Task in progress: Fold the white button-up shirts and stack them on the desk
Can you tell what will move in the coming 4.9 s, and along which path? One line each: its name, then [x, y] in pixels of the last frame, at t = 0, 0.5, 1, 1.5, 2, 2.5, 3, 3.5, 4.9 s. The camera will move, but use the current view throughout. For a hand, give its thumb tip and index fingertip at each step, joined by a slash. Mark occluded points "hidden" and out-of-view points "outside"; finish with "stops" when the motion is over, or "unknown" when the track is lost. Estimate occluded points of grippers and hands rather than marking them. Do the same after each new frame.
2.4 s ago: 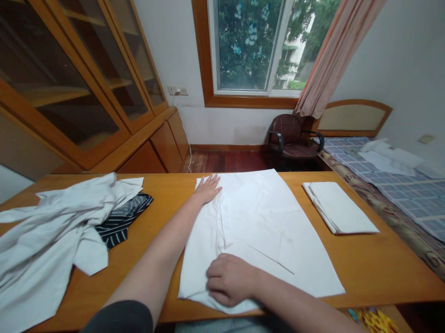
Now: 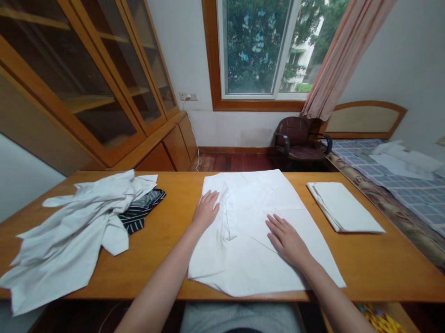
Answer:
white button-up shirt: [254, 228] [251, 225] [249, 224] [260, 225] [268, 225] [269, 225] [269, 226] [255, 229] [250, 228]
left hand: [217, 203]/[219, 193] [198, 213]/[192, 203] [202, 207]/[197, 208] [227, 196]/[227, 190] [246, 203]/[250, 198] [238, 212]/[241, 203] [237, 213]/[230, 196] [220, 217]/[217, 203] [238, 204]/[244, 195]
right hand: [270, 235]/[264, 222] [264, 233]/[259, 221] [260, 231]/[253, 222] [245, 223]/[240, 215] [265, 215]/[263, 209] [267, 233]/[265, 219] [265, 239]/[262, 221] [252, 247]/[246, 227] [249, 251]/[255, 250]

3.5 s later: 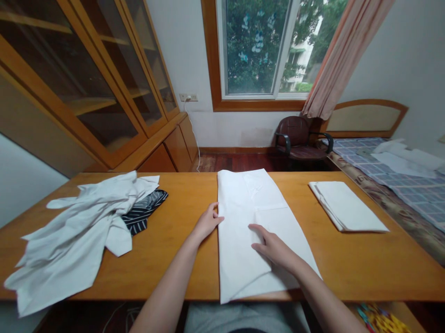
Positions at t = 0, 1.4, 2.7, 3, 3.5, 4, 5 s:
white button-up shirt: [257, 228] [253, 228] [254, 230] [255, 230] [254, 229] [249, 224] [247, 226]
left hand: [222, 217]/[219, 203] [241, 204]/[246, 195] [240, 186]/[239, 179] [248, 220]/[252, 207] [246, 274]/[260, 260] [231, 264]/[245, 251] [243, 217]/[244, 204]
right hand: [255, 246]/[249, 227] [252, 251]/[258, 250] [254, 288]/[263, 269] [253, 274]/[265, 269] [271, 221]/[271, 227] [266, 227]/[260, 222] [265, 230]/[259, 222]

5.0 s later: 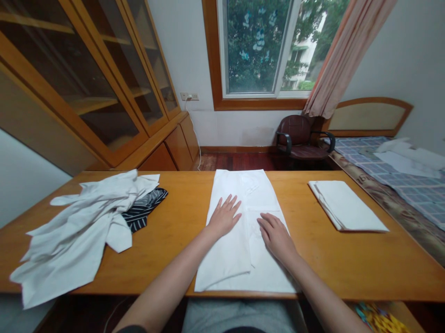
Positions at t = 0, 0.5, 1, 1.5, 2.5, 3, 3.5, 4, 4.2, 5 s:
white button-up shirt: [245, 225] [244, 227] [243, 227] [244, 227] [243, 228] [244, 227] [243, 228] [228, 228] [232, 226] [252, 226]
left hand: [241, 216]/[242, 203] [235, 218]/[238, 205] [229, 216]/[237, 209] [229, 216]/[236, 210] [233, 218]/[236, 205] [226, 215]/[227, 203] [211, 211]/[204, 199] [204, 202]/[203, 187] [214, 198]/[216, 183] [242, 204]/[244, 196]
right hand: [263, 228]/[257, 221] [242, 207]/[237, 200] [233, 195]/[231, 189] [257, 202]/[262, 206] [234, 195]/[232, 187] [256, 197]/[253, 189] [261, 216]/[257, 207] [252, 217]/[247, 209] [253, 217]/[246, 210] [261, 204]/[262, 194]

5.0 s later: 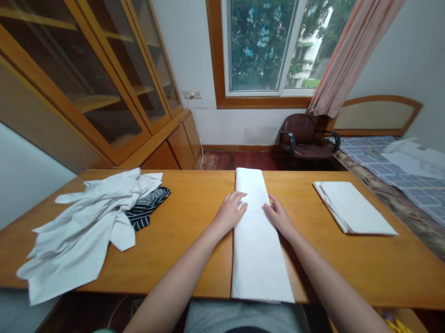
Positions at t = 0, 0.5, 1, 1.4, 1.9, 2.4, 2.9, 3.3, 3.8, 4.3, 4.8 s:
white button-up shirt: [257, 228] [259, 228] [259, 228] [259, 229] [259, 228] [257, 224] [254, 215] [249, 217] stops
left hand: [246, 204]/[249, 196] [252, 225]/[254, 210] [261, 274]/[273, 260] [260, 288]/[276, 275] [252, 231]/[260, 222] [247, 210]/[248, 199] [240, 217]/[234, 206] [238, 216]/[239, 204] [214, 208]/[214, 197] [208, 206]/[206, 195] [234, 211]/[233, 199]
right hand: [266, 205]/[267, 195] [269, 209]/[269, 198] [254, 205]/[250, 196] [257, 192]/[258, 184] [269, 197]/[267, 190] [272, 218]/[272, 206] [279, 208]/[275, 203] [248, 210]/[246, 200] [273, 212]/[277, 201] [284, 209]/[288, 199] [249, 215]/[253, 202]

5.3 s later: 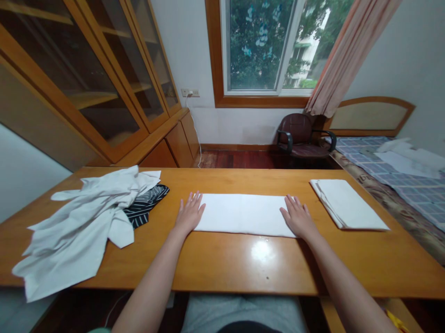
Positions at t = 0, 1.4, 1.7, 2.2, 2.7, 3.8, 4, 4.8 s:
left hand: [204, 205]/[203, 195] [191, 194]/[191, 195] [192, 199]/[193, 190] [216, 207]/[213, 196] [188, 207]/[186, 198] [214, 209]/[212, 197] [200, 211]/[196, 201] [193, 208]/[188, 196]
right hand: [283, 209]/[285, 199] [289, 197]/[294, 190] [286, 197]/[288, 187] [259, 208]/[259, 197] [287, 205]/[287, 196] [271, 208]/[274, 197] [279, 208]/[279, 199] [245, 217]/[241, 205]

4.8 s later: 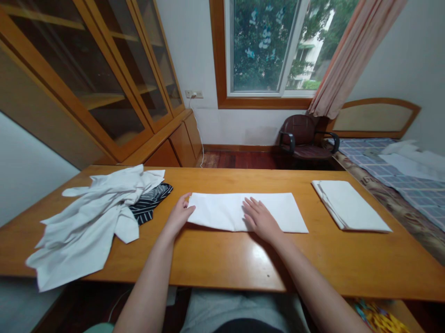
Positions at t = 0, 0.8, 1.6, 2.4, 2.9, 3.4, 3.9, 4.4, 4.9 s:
white button-up shirt: [245, 212] [247, 212] [258, 212] [260, 212] [260, 212] [260, 211] [261, 211] [258, 212] [257, 212]
left hand: [196, 206]/[191, 194] [201, 201]/[201, 191] [233, 202]/[236, 193] [235, 203]/[237, 194] [237, 200]/[239, 191] [246, 204]/[252, 195] [249, 204]/[252, 194] [227, 211]/[220, 195] [229, 216]/[216, 197]
right hand: [247, 215]/[243, 204] [220, 219]/[219, 205] [236, 209]/[230, 207] [246, 216]/[248, 197] [243, 236]/[234, 225] [252, 240]/[240, 229] [260, 247]/[248, 237] [284, 225]/[279, 216] [282, 223]/[280, 217]

